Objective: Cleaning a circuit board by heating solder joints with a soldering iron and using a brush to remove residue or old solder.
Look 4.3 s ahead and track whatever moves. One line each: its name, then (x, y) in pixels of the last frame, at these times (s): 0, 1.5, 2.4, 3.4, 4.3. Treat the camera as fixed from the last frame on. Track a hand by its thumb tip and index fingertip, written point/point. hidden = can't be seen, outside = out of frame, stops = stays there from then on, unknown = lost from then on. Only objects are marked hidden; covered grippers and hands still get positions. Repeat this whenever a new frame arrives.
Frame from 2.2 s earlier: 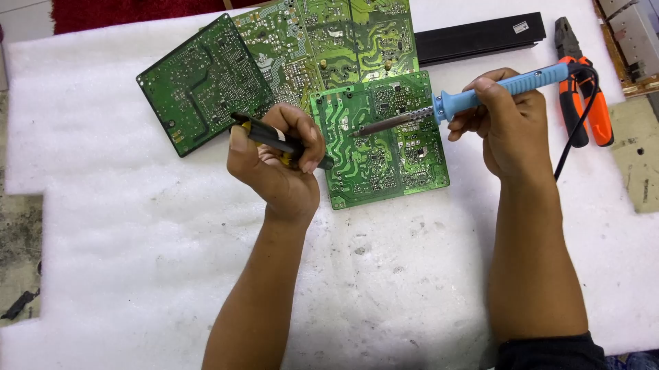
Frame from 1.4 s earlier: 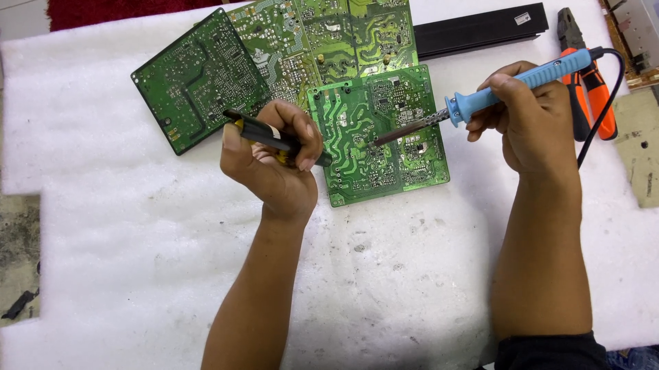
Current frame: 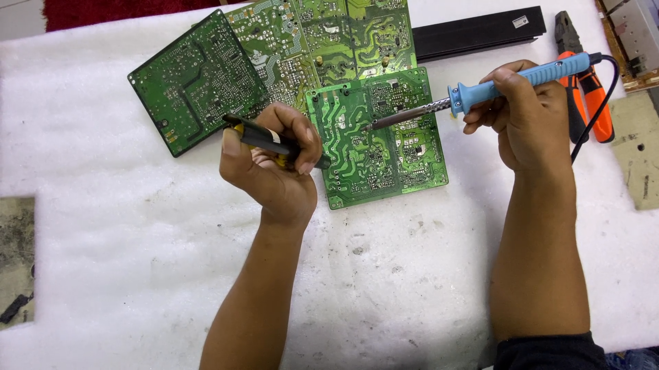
blue soldering iron: (479, 94) (445, 110) (438, 126) (439, 112) (500, 75)
black and yellow desoldering pump: (275, 143) (273, 142) (261, 139) (244, 135) (235, 126)
left hand: (232, 131)/(304, 142) (232, 132)/(302, 141) (213, 131)/(291, 139) (191, 130)/(275, 135) (158, 112)/(268, 126)
right hand: (500, 72)/(490, 86) (461, 87)/(454, 98) (449, 102)/(443, 115) (453, 94)/(447, 100) (531, 52)/(513, 72)

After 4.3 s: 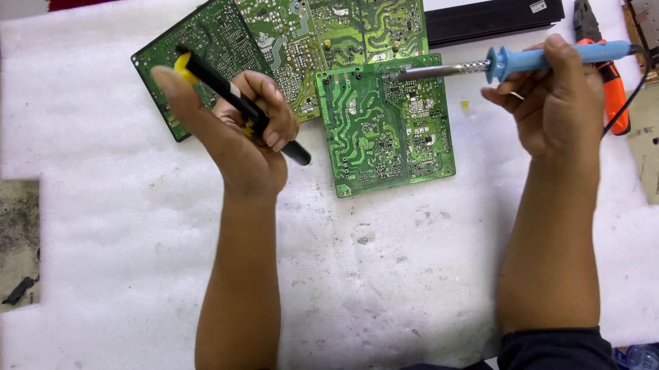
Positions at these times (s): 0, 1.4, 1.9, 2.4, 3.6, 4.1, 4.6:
blue soldering iron: (517, 62) (466, 78) (462, 83) (459, 76) outside (476, 55) (441, 101)
black and yellow desoldering pump: (244, 107) (134, 113) (239, 114) (283, 101) (259, 103) (271, 106) (266, 102)
bright green square circuit board: (386, 125) (320, 143) (328, 141) (330, 150) (329, 140) stops
left hand: (165, 90)/(277, 108) outside/(192, 82) (168, 109)/(281, 114) (260, 95)/(314, 105) (279, 110)/(288, 93) (290, 113)/(300, 101) (294, 110)/(296, 99)
right hand: (552, 37)/(531, 59) (495, 57)/(474, 71) (485, 63)/(472, 78) (476, 53)/(464, 67) outside (504, 45)/(487, 45) (462, 97)/(449, 86)

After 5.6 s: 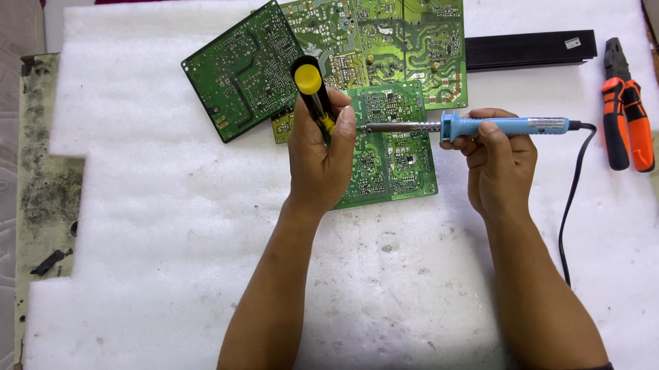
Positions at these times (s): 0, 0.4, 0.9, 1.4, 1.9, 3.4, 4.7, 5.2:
blue soldering iron: (467, 126) (465, 129) (458, 130) (453, 124) (465, 116) (464, 132) (422, 134) (431, 136)
black and yellow desoldering pump: (319, 105) (316, 104) (314, 103) (315, 104) (317, 105) (311, 104) (226, 96) (235, 95)
left hand: (347, 114)/(347, 105) (342, 112)/(345, 104) (339, 110)/(344, 102) (339, 113)/(344, 104) (339, 111)/(344, 103) (337, 109)/(342, 102) (257, 88)/(258, 87) (263, 90)/(266, 89)
right hand: (486, 123)/(475, 116) (484, 125)/(471, 117) (477, 126)/(465, 115) (469, 126)/(462, 111) (482, 119)/(475, 105) (482, 130)/(472, 118) (435, 135)/(429, 120) (446, 135)/(438, 124)

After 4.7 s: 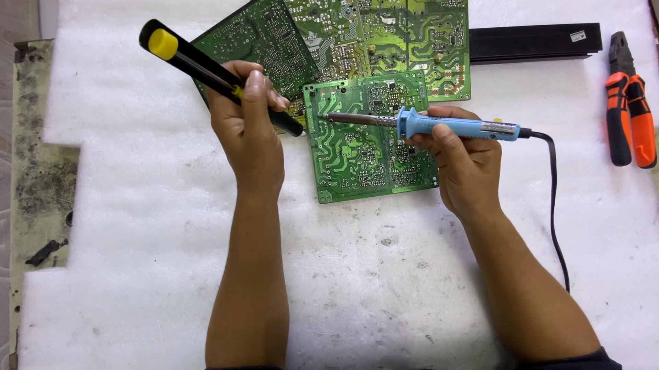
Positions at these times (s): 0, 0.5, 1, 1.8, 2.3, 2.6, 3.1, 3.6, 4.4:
blue soldering iron: (424, 125) (433, 127) (444, 127) (428, 130) (421, 131) (430, 121) (452, 127) (423, 133) (436, 136)
black and yellow desoldering pump: (224, 82) (234, 82) (241, 82) (249, 81) (249, 82) (250, 82) (250, 81) (249, 80) (242, 80)
left hand: (257, 75)/(258, 74) (263, 77)/(266, 76) (273, 78)/(275, 76) (280, 79)/(283, 78) (283, 81)/(285, 79) (282, 80)/(284, 78) (281, 80)/(283, 78) (280, 80)/(282, 78) (271, 77)/(274, 76)
right hand: (438, 127)/(431, 111) (448, 127)/(440, 116) (460, 125)/(451, 114) (442, 129)/(435, 116) (434, 133)/(428, 120) (440, 124)/(435, 109) (467, 125)/(459, 114) (436, 131)/(430, 120) (451, 132)/(442, 123)

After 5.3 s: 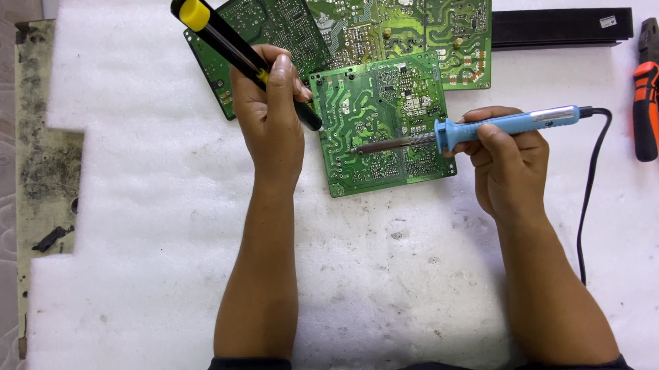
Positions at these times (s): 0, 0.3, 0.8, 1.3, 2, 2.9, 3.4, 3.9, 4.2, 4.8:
blue soldering iron: (463, 132) (452, 134) (445, 139) (447, 143) (461, 141) (453, 127) (436, 138) (464, 132) (443, 129) (469, 128)
right hand: (482, 125)/(469, 119) (470, 128)/(456, 121) (461, 132)/(448, 124) (463, 134)/(447, 130) (480, 130)/(463, 129) (471, 119)/(455, 115) (452, 131)/(437, 126) (483, 123)/(465, 120) (460, 121)/(445, 118) (487, 117)/(471, 116)

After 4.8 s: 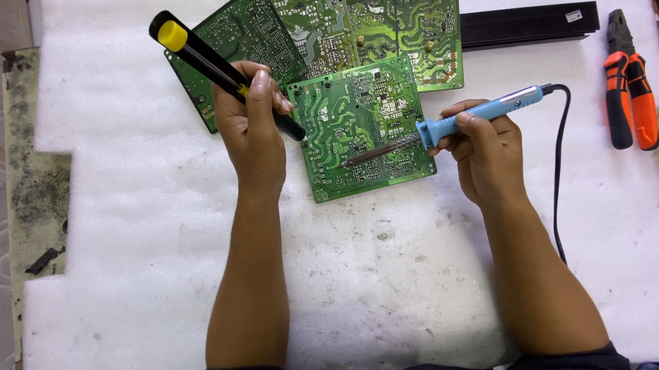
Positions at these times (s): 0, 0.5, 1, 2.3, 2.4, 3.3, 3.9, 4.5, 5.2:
blue soldering iron: (445, 127) (438, 140) (436, 142) (446, 132) (441, 133) (450, 120) (448, 111) (444, 121) (475, 103)
black and yellow desoldering pump: (231, 80) (230, 81) (231, 81) (231, 81) (231, 81) (233, 79) (242, 84) (263, 85) (269, 84)
left hand: (263, 76)/(265, 74) (263, 76)/(264, 76) (265, 76)/(266, 75) (265, 76)/(266, 76) (264, 75)/(266, 75) (264, 74)/(266, 75) (279, 81)/(279, 78) (298, 85)/(298, 82) (301, 87)/(303, 83)
right hand: (460, 116)/(445, 116) (455, 129)/(440, 128) (452, 130)/(437, 131) (463, 119)/(448, 119) (458, 120)/(443, 120) (467, 110)/(452, 108) (464, 103)/(452, 97) (461, 111)/(448, 106) (494, 93)/(481, 92)

